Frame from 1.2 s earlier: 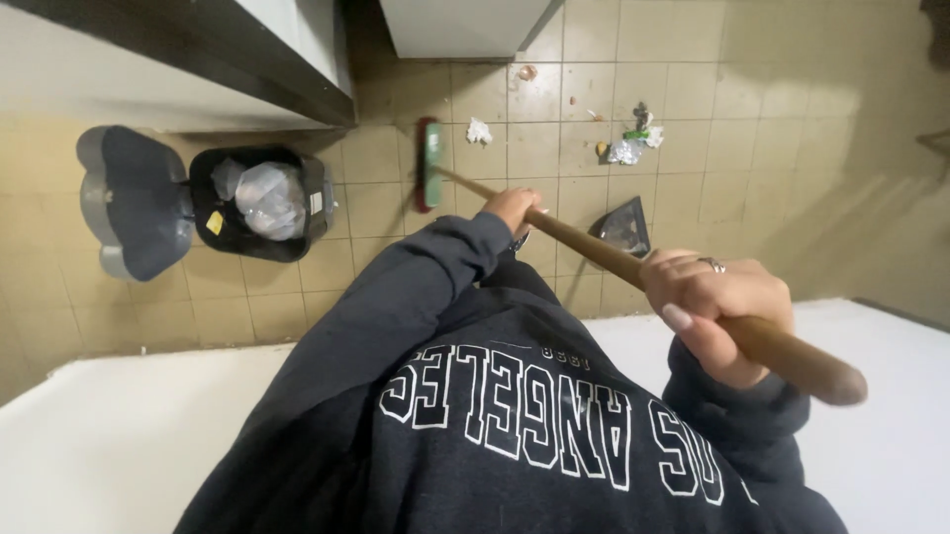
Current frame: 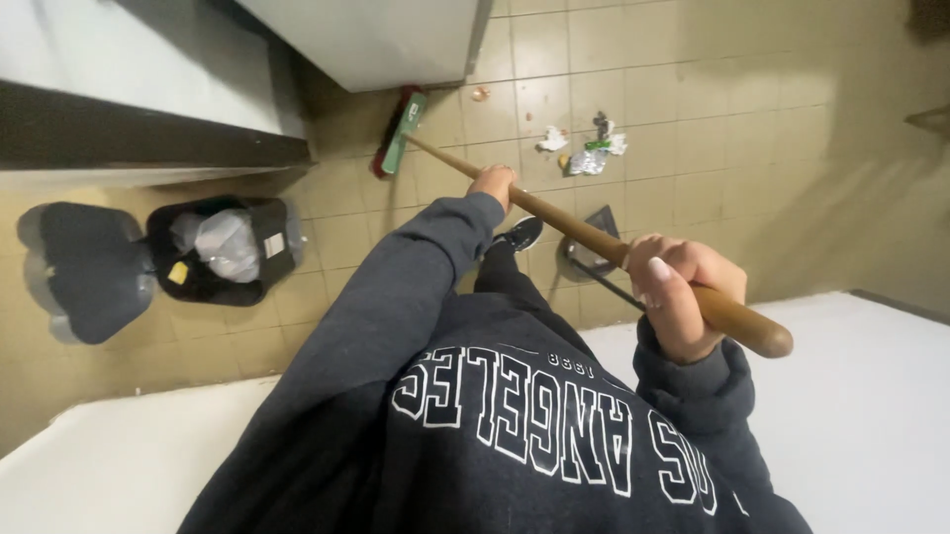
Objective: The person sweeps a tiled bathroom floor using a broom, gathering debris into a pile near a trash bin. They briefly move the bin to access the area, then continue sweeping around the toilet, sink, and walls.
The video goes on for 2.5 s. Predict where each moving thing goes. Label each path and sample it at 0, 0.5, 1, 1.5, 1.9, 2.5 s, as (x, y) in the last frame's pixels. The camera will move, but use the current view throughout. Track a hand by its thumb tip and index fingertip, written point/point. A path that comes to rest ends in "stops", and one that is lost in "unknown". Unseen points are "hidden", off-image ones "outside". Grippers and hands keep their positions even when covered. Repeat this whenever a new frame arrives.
green broom with wooden handle: (546, 212) (707, 212) (688, 247) (769, 239) (738, 231) (794, 220)
crumpled white tissue: (552, 139) (552, 139) (552, 139) (678, 109) (661, 103) (704, 105)
small orange scrap: (481, 93) (572, 104) (702, 90) (702, 90) (702, 90) (850, 60)
silver and green foil wrapper: (588, 160) (588, 160) (588, 160) (678, 139) (715, 132) (715, 132)
small white paper scrap: (616, 142) (616, 142) (616, 142) (692, 120) (724, 106) (724, 106)
dark debris clump: (601, 123) (601, 123) (601, 123) (686, 109) (676, 106) hidden
left hand: (507, 196)/(511, 187) (654, 188)/(639, 200) (591, 235)/(597, 235) (708, 218)/(694, 221) (644, 216)/(645, 216) (713, 212)/(708, 208)
right hand: (658, 261)/(665, 307) (930, 303)/(942, 340) (934, 303)/outside outside outside outside

